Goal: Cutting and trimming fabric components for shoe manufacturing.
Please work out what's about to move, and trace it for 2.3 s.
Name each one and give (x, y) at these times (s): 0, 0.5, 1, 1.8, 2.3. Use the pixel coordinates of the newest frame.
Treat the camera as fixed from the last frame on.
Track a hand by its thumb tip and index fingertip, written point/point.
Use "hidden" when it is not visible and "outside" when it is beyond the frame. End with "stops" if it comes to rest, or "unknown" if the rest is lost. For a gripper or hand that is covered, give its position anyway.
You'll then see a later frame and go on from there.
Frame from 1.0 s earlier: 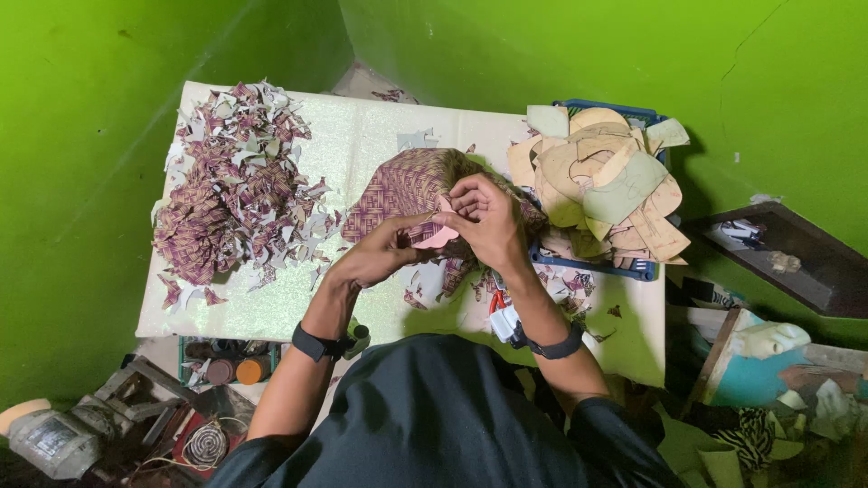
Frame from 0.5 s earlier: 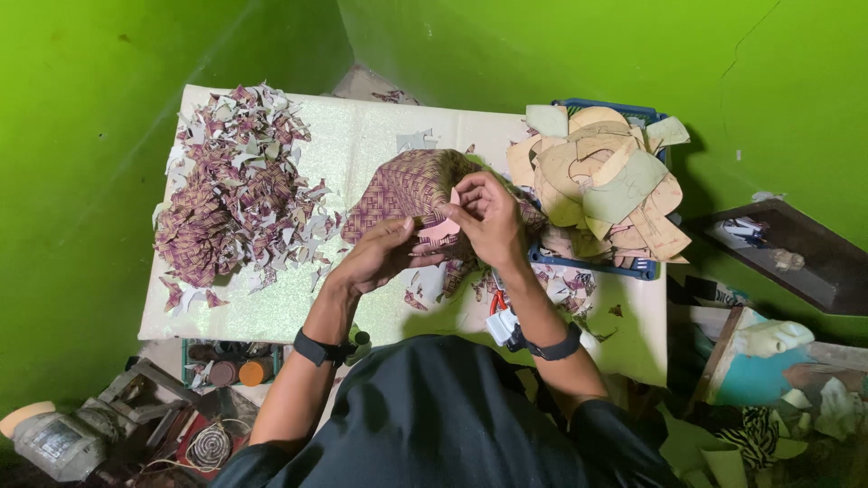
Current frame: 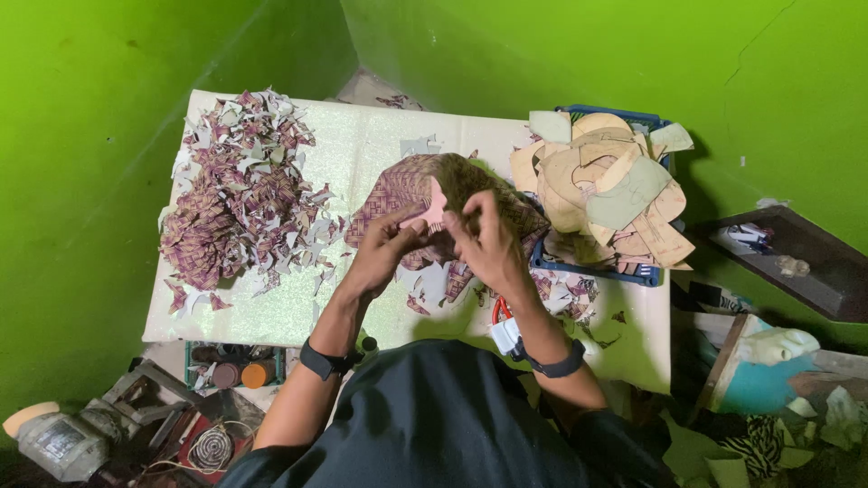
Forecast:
pink pattern template: (431, 211) (426, 212) (433, 224) (439, 236) (436, 238)
left hand: (420, 225)/(427, 206) (414, 224)/(419, 201) (427, 235)/(431, 229) (367, 204)/(376, 189) (419, 240)/(421, 227)

